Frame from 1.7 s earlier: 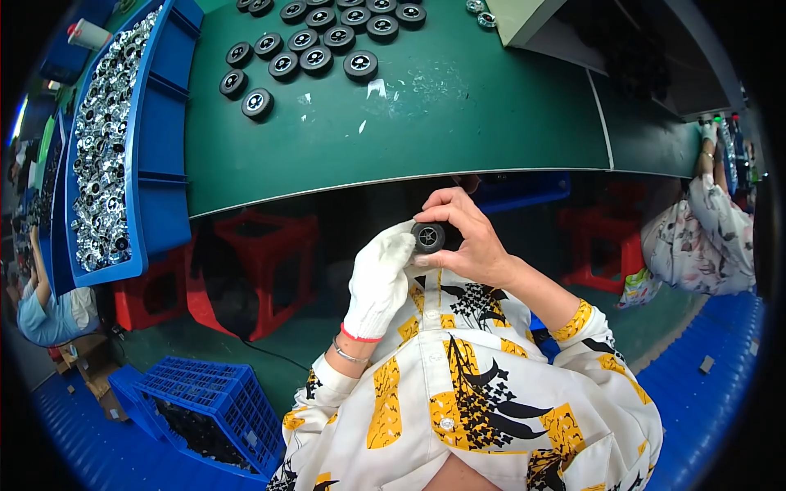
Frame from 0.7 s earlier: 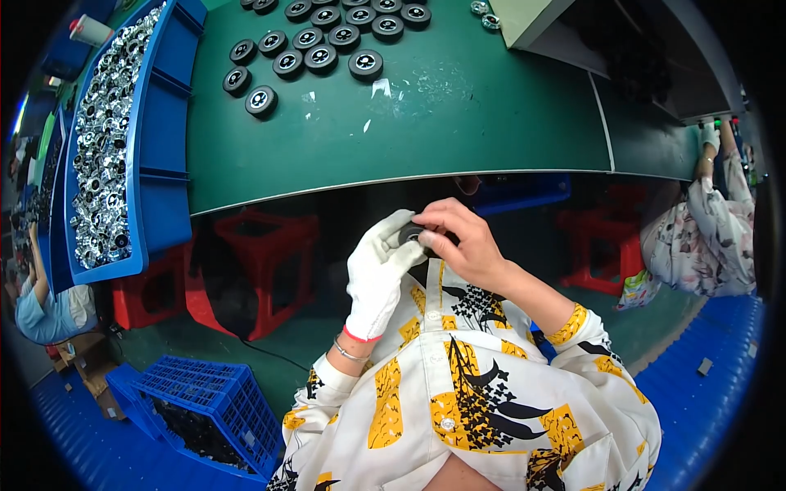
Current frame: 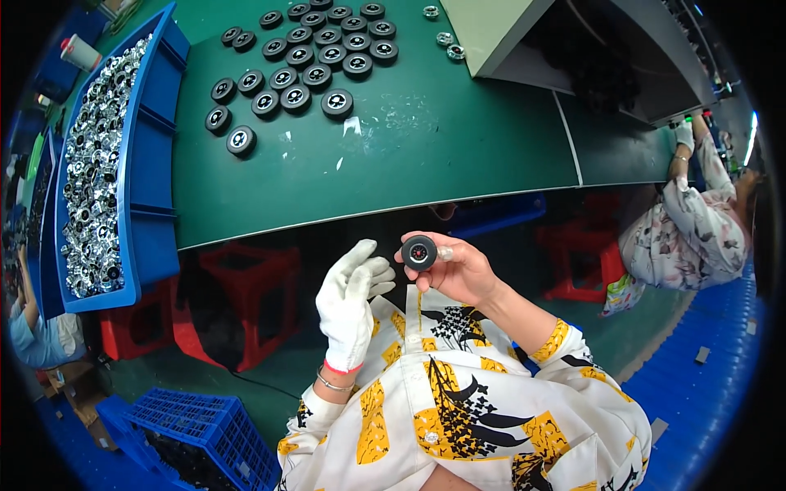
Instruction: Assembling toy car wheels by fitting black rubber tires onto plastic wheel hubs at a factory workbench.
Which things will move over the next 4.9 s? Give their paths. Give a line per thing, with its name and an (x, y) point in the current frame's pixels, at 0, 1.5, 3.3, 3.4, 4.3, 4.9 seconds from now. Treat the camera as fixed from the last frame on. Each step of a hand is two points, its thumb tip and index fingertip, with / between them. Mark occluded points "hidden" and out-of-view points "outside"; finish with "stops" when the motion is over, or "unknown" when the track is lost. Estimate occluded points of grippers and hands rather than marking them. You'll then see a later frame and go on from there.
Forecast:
black toy wheel with chrome hub: (419, 253) (394, 275) hidden hidden hidden hidden
black rubber tire: hidden hidden hidden hidden (396, 244) (383, 263)
left hand: (363, 266)/(365, 245) (380, 271)/(389, 263) (395, 250)/(395, 244) (401, 250)/(400, 243) (372, 264)/(389, 252) (373, 271)/(374, 244)
right hand: (444, 249)/(404, 236) (403, 270)/(394, 261) (468, 27)/(465, 20) (479, 31)/(476, 24) (413, 250)/(406, 233) (405, 275)/(401, 265)

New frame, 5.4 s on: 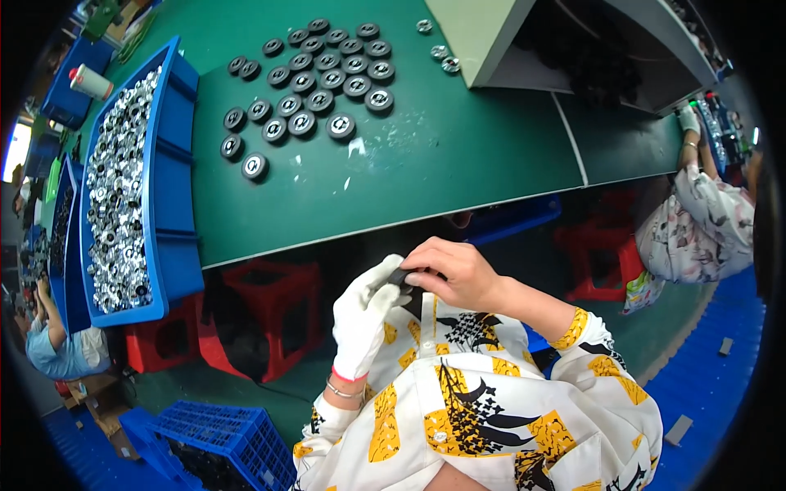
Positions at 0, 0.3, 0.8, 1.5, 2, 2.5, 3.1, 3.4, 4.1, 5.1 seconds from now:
black rubber tire: (400, 277) (394, 274) (374, 263) (395, 269) (395, 273) (393, 277) (395, 261) (397, 268) (407, 270) (414, 272)
chrome wheel hub: (451, 65) (451, 65) (421, 88) (402, 273) (396, 278) (395, 271) (394, 264) (396, 270) (406, 270) (412, 273)
left hand: (392, 287)/(391, 259) (387, 280)/(389, 256) (363, 269)/(378, 250) (394, 278)/(389, 253) (405, 282)/(387, 254) (399, 280)/(388, 259) (392, 269)/(389, 248) (393, 272)/(388, 249) (404, 274)/(404, 256) (412, 278)/(404, 252)
right hand: (414, 278)/(411, 266) (424, 183)/(423, 173) (437, 95)/(428, 86) (416, 274)/(408, 267) (416, 282)/(403, 259) (411, 280)/(403, 264) (409, 273)/(400, 247) (408, 279)/(400, 253) (413, 284)/(407, 252) (415, 288)/(409, 255)

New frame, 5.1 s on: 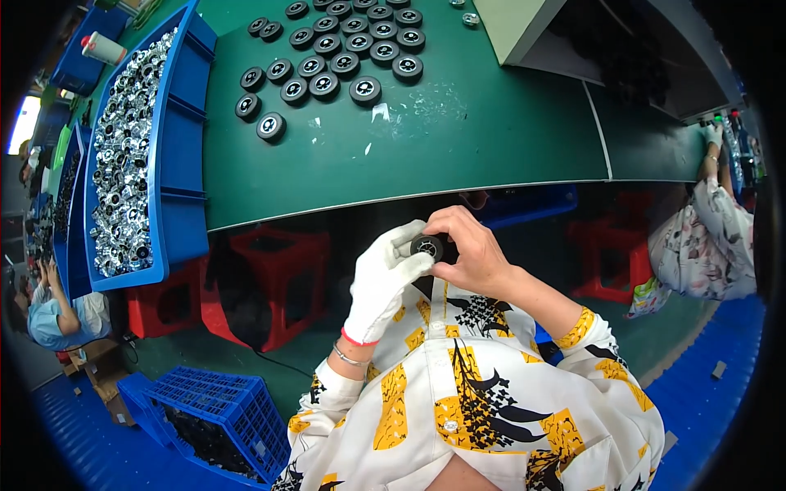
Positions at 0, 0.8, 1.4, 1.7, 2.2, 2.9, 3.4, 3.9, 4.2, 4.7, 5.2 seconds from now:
black rubber tire: (429, 248) (420, 250) (421, 252) (424, 246) (428, 245) (442, 234) (451, 115) (356, 80) (338, 39) (329, 6) (333, 2)
chrome wheel hub: (427, 248) (420, 250) (421, 252) (424, 246) (429, 245) (442, 234) (451, 115) (356, 80) (338, 38) (329, 4) (333, 1)
group of assembled black toy wheels: (334, 55) (334, 55) (334, 55) (334, 55) (334, 55) (334, 55) (334, 55) (336, 37) (326, 12) outside outside
left hand: (427, 254)/(420, 226) (423, 253)/(414, 226) (423, 256)/(415, 231) (407, 247)/(414, 229) (398, 240)/(408, 224) (391, 243)/(402, 229) (327, 218)/(308, 186) (346, 110)/(301, 57) (331, 60)/(292, 21) (316, 26)/(280, 3) (361, 74)/(355, 42)
right hand: (428, 264)/(426, 229) (422, 271)/(422, 233) (428, 265)/(423, 235) (428, 269)/(421, 224) (429, 265)/(425, 221) (468, 229)/(430, 219) (457, 140)/(464, 111) (368, 96)/(365, 55) (348, 54)/(348, 23) (338, 24)/outside (481, 86)/(482, 63)

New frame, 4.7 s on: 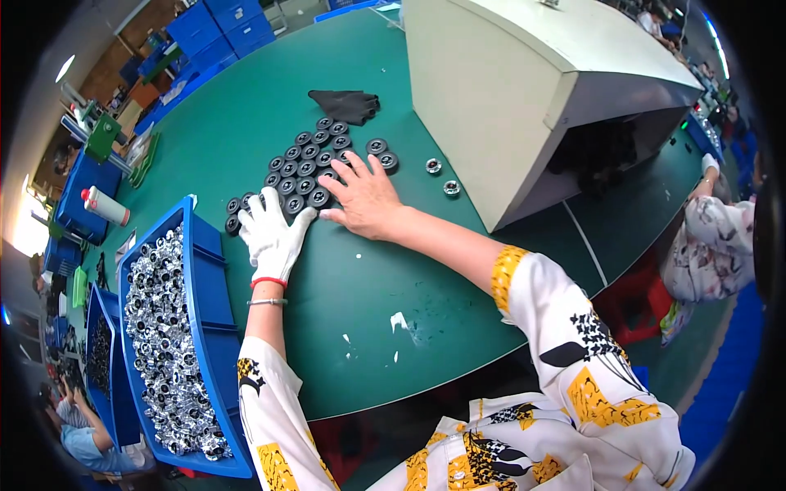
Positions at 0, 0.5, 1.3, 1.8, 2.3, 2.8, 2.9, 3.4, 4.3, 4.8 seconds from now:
chrome wheel hub: (451, 188) (451, 188) (461, 221) (467, 243) (475, 245) (475, 245) (475, 245) (475, 245) (475, 245) (465, 229)
black rubber tire: hidden hidden hidden (511, 192) (524, 269) (482, 385) (478, 391) (467, 407) (459, 401) (444, 396)
left hand: (311, 213)/(270, 191) (370, 281)/(356, 252) (456, 188)/(449, 178) (475, 254)/(473, 217) (476, 343)/(469, 313) (480, 394)/(477, 369) (475, 399)/(473, 374) (460, 420)/(459, 381) (451, 412)/(461, 389) (422, 403)/(449, 384)
right hand: (331, 211)/(329, 175) (476, 258)/(472, 237) (456, 125)/(450, 111) (519, 216)/(509, 203) (529, 272)/(525, 255) (497, 379)/(482, 369) (494, 385)/(479, 375) (485, 406)/(482, 403) (471, 396)/(467, 388) (471, 233)/(470, 218)

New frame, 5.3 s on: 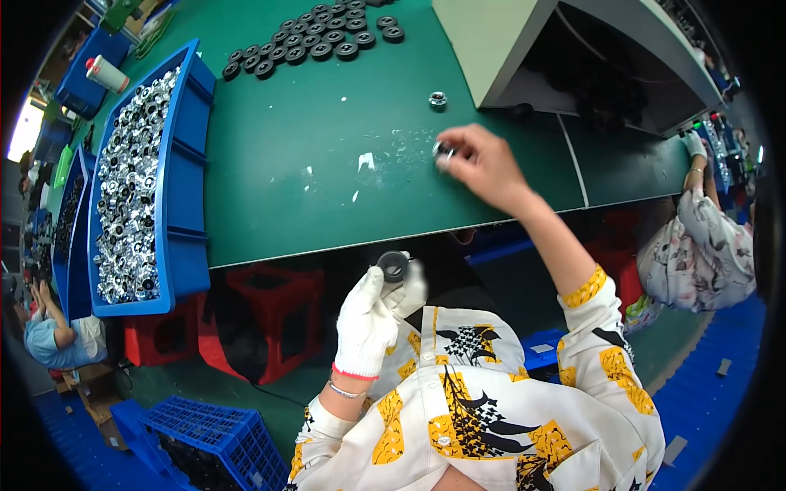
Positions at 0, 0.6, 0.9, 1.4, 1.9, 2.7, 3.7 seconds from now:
chrome wheel hub: (443, 152) (425, 265) (428, 266) (428, 263) (423, 273) stops
black rubber tire: (393, 266) (407, 267) (413, 270) stops
left hand: (376, 267)/(404, 258) (391, 270)/(408, 261) (398, 274)/(415, 264) (395, 273)/(413, 266) (401, 276)/(419, 266) (398, 276)/(421, 270) (401, 277)/(418, 263)
right hand: (447, 163)/(446, 141) (432, 277)/(427, 252) (440, 265)/(433, 252) (443, 261)/(432, 248) (437, 267)/(423, 259) (438, 267)/(429, 262) (437, 272)/(429, 264)

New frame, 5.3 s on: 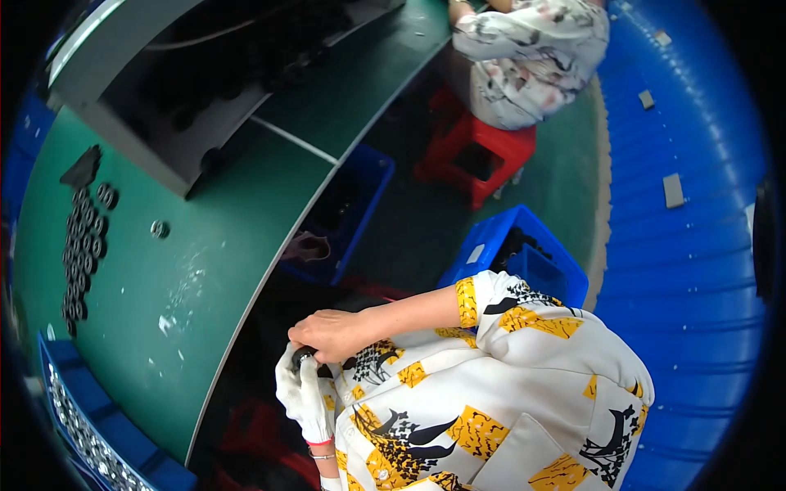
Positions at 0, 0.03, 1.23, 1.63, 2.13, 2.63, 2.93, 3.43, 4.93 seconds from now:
chrome wheel hub: hidden hidden (322, 342) (316, 347) (317, 350) (317, 354) (302, 348) (306, 354) hidden
black rubber tire: (303, 356) (306, 355) (321, 342) (314, 347) (316, 353) (316, 352) (300, 348) (307, 354) (303, 354)
left hand: (308, 358)/(295, 342) (311, 357)/(298, 343) (323, 350)/(311, 335) (315, 356)/(308, 341) (320, 355)/(312, 347) (316, 357)/(306, 342) (307, 356)/(288, 340) (309, 359)/(302, 342) (314, 363)/(293, 346)
right hand: (318, 355)/(305, 343) (321, 355)/(309, 343) (332, 347)/(324, 333) (327, 351)/(315, 340) (331, 360)/(309, 346) (330, 354)/(312, 340) (318, 356)/(312, 345) (323, 360)/(290, 348) (323, 352)/(297, 348)

